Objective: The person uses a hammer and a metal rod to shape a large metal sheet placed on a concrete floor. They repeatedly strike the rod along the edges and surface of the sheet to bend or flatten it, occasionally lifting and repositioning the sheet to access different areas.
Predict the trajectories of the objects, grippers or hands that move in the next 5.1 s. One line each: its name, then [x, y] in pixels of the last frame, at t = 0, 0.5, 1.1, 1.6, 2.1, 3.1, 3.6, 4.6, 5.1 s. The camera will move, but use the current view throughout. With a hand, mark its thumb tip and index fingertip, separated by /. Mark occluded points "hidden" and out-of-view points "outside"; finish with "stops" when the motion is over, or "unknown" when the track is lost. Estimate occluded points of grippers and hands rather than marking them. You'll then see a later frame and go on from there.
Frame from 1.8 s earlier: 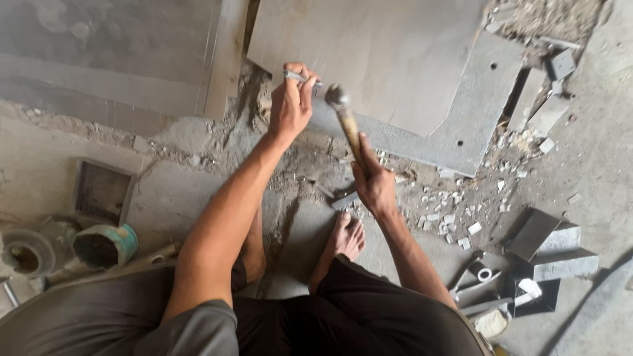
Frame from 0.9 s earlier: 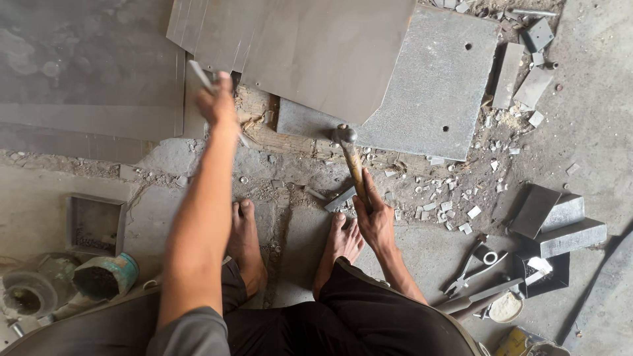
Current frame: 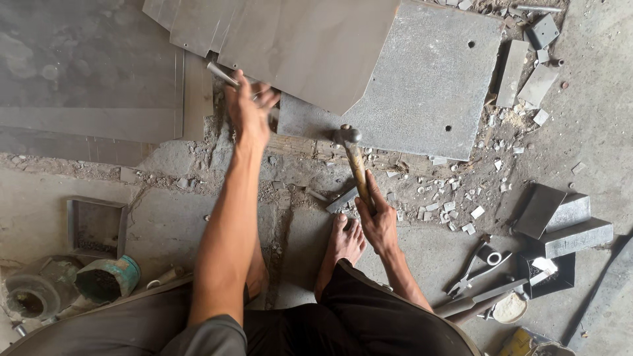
ball-peen hammer with wooden handle: [357, 168] [395, 191] [409, 125] [418, 154] [417, 173] [391, 164] [428, 237] stops
pointed metal rod (punch): [235, 84] [282, 93] [341, 93] [313, 85] [317, 86] [308, 87] [320, 114] [268, 104] [259, 63]
large metal sheet with cut corners: [287, 40] [289, 46] [299, 41] [299, 41] [299, 41] [299, 41] [329, 2] outside [519, 43]
left hand: [248, 74]/[251, 78] [284, 86]/[276, 79] [338, 98]/[343, 105] [323, 95]/[328, 95] [334, 85]/[336, 83] [318, 87]/[313, 77] [335, 104]/[334, 113] [281, 93]/[279, 103] [280, 63]/[273, 65]
right hand: [358, 200]/[371, 174] [392, 221]/[408, 191] [419, 193]/[433, 150] [412, 201]/[433, 157] [404, 201]/[426, 168] [383, 189]/[398, 165] [403, 233]/[401, 231] [385, 106]/[370, 116] [394, 144]/[385, 142]

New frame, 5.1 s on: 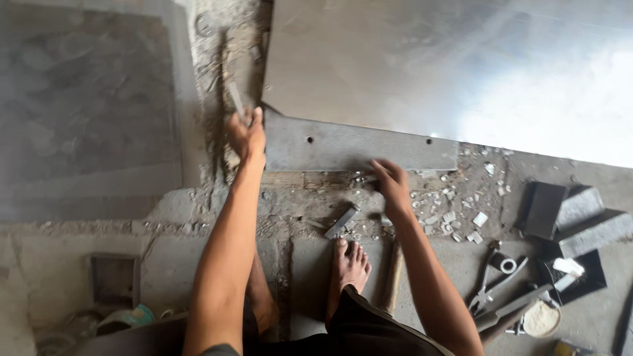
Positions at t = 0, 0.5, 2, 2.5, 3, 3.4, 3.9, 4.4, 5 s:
ball-peen hammer with wooden handle: [395, 267] [395, 267] [400, 239] [370, 162] [371, 177] [414, 192] [336, 171] [355, 197] [337, 180]
pointed metal rod (punch): [241, 111] [262, 113] [271, 125] [318, 131] [322, 131] [347, 153] [263, 149] [258, 146] [269, 154]
large metal sheet with cut corners: [445, 64] [413, 76] [410, 88] stops
left hand: [260, 108]/[255, 110] [273, 119]/[269, 120] [280, 122]/[274, 114] [319, 137]/[325, 133] [312, 130]/[316, 124] [331, 153]/[330, 158] [267, 142]/[267, 143] [265, 145]/[261, 144] [274, 145]/[270, 148]
right hand: [375, 164]/[368, 163] [404, 239]/[399, 234] [396, 267]/[402, 246] [384, 212]/[393, 179] [384, 216]/[391, 180] [405, 232]/[419, 201] [347, 203]/[352, 177] [356, 223]/[362, 206] [347, 206]/[354, 185]

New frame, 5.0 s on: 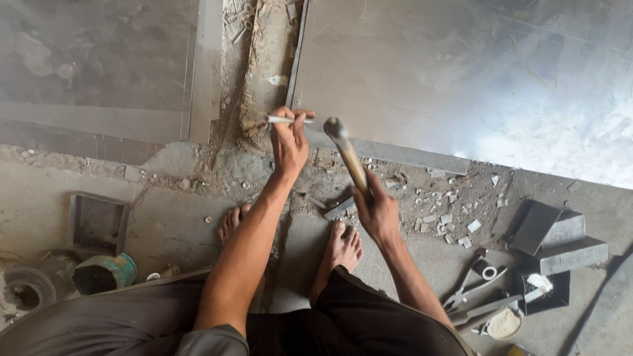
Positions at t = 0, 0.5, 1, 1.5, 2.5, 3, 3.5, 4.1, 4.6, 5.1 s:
ball-peen hammer with wooden handle: [351, 160] [388, 227] [388, 226] [388, 226] [389, 222] [401, 147] [394, 155] [430, 188] [379, 163] [389, 212]
pointed metal rod (punch): [290, 120] [295, 132] [223, 84] [189, 99] [289, 98] [346, 108] [341, 115] [388, 119] [305, 97] [261, 127]
large metal sheet with cut corners: [465, 79] [468, 83] [449, 77] [413, 63] [403, 65] [399, 79] stops
left hand: [297, 111]/[293, 114] [302, 125]/[302, 123] [237, 70]/[238, 83] [194, 79]/[201, 93] [299, 94]/[291, 89] [344, 110]/[345, 114] [344, 109]/[350, 111] [364, 121]/[370, 116] [316, 97]/[311, 95] [276, 121]/[267, 117]
right hand: [358, 188]/[368, 169] [395, 225]/[390, 220] [439, 144]/[434, 147] [393, 126]/[390, 131] [377, 251]/[386, 230] [418, 208]/[428, 182] [412, 201]/[421, 178] [414, 230]/[429, 209] [376, 196]/[389, 175] [385, 233]/[387, 227]

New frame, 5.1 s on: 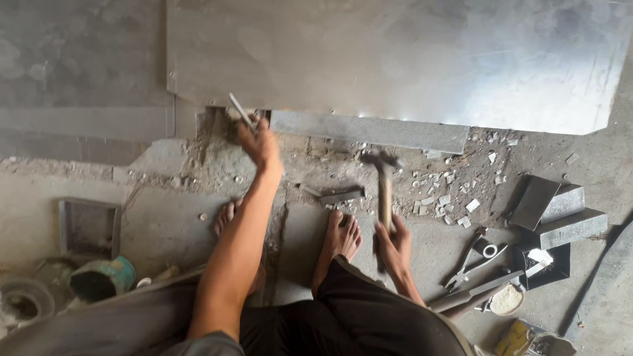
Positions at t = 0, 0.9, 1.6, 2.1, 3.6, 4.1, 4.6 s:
ball-peen hammer with wooden handle: [385, 198] [392, 211] [390, 203] [429, 189] [403, 174] [393, 153] [390, 210]
pointed metal rod (punch): [247, 119] [129, 107] [269, 94] [326, 88] [337, 70] [303, 78] [239, 123]
large metal sheet with cut corners: [396, 57] [301, 47] [299, 51] [308, 49] [308, 49] [308, 49] [308, 38]
left hand: [262, 112]/[253, 109] [128, 83]/[141, 96] [269, 85]/[261, 81] [322, 92]/[327, 88] [338, 83]/[342, 79] [314, 76]/[310, 72] [251, 114]/[248, 119]
right hand: [382, 219]/[384, 213] [419, 111]/[414, 115] [390, 224]/[406, 210] [411, 235]/[426, 210] [401, 212]/[421, 184] [384, 180]/[396, 160] [425, 192]/[417, 197]

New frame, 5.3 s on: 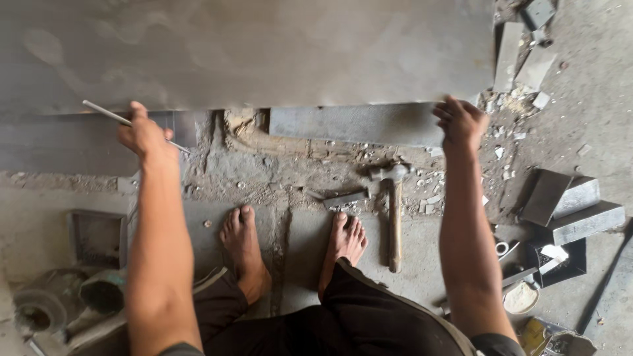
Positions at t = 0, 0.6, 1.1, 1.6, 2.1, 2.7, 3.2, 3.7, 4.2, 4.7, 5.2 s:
ball-peen hammer with wooden handle: [396, 211] [396, 211] [396, 205] [529, 172] [569, 200] [422, 166] [359, 125] [377, 149] [387, 225] stops
pointed metal rod (punch): [133, 126] [206, 95] [273, 98] [345, 89] [336, 98] [358, 125] [298, 65] [274, 71] [243, 124] [129, 120] [262, 101]
large metal sheet with cut corners: [247, 51] [229, 59] [231, 56] [221, 48] [221, 48] [221, 48] [221, 48] [221, 48] [259, 44] [182, 53] [177, 64]
left hand: [135, 103]/[142, 112] [203, 86]/[193, 88] [275, 90]/[258, 83] [333, 95]/[340, 90] [332, 99]/[338, 103] [343, 119]/[345, 118] [309, 65]/[304, 57] [287, 78]/[277, 65] [251, 103]/[252, 117] [142, 109]/[152, 116] [262, 92]/[248, 85]
right hand: [452, 100]/[448, 104] [415, 104]/[412, 110] [391, 227]/[406, 210] [438, 216]/[457, 175] [451, 224]/[477, 185] [412, 215]/[433, 181] [365, 165]/[377, 142] [375, 187]/[383, 172] [464, 109]/[453, 116] [365, 95]/[361, 100] [349, 100]/[344, 106]

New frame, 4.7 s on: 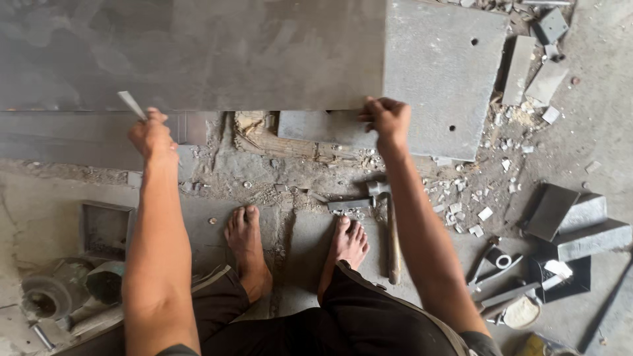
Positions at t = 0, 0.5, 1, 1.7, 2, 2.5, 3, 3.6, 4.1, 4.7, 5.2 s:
ball-peen hammer with wooden handle: [391, 229] [391, 229] [394, 215] [404, 136] [512, 182] [419, 179] [365, 127] [391, 174] [387, 251] stops
pointed metal rod (punch): [143, 117] [272, 103] [283, 104] [346, 97] [343, 103] [339, 130] [315, 59] [283, 73] [245, 111] [287, 168] [263, 128]
large metal sheet with cut corners: [198, 54] [193, 64] [193, 61] [169, 51] [169, 51] [169, 51] [169, 51] [169, 51] [173, 38] [201, 17] [390, 8]
left hand: [156, 106]/[165, 113] [273, 94]/[259, 87] [290, 98]/[274, 91] [338, 103]/[348, 94] [335, 102]/[341, 100] [343, 123]/[348, 122] [323, 64]/[320, 54] [300, 79]/[284, 68] [254, 99]/[256, 109] [286, 143]/[293, 155] [265, 113]/[279, 123]
right hand: [373, 100]/[369, 105] [357, 105]/[353, 110] [390, 230]/[406, 215] [418, 202]/[426, 179] [433, 222]/[446, 189] [414, 217]/[424, 194] [373, 159]/[382, 144] [388, 194]/[391, 191] [413, 196]/[413, 192] [461, 93]/[453, 111] [367, 118]/[369, 123]

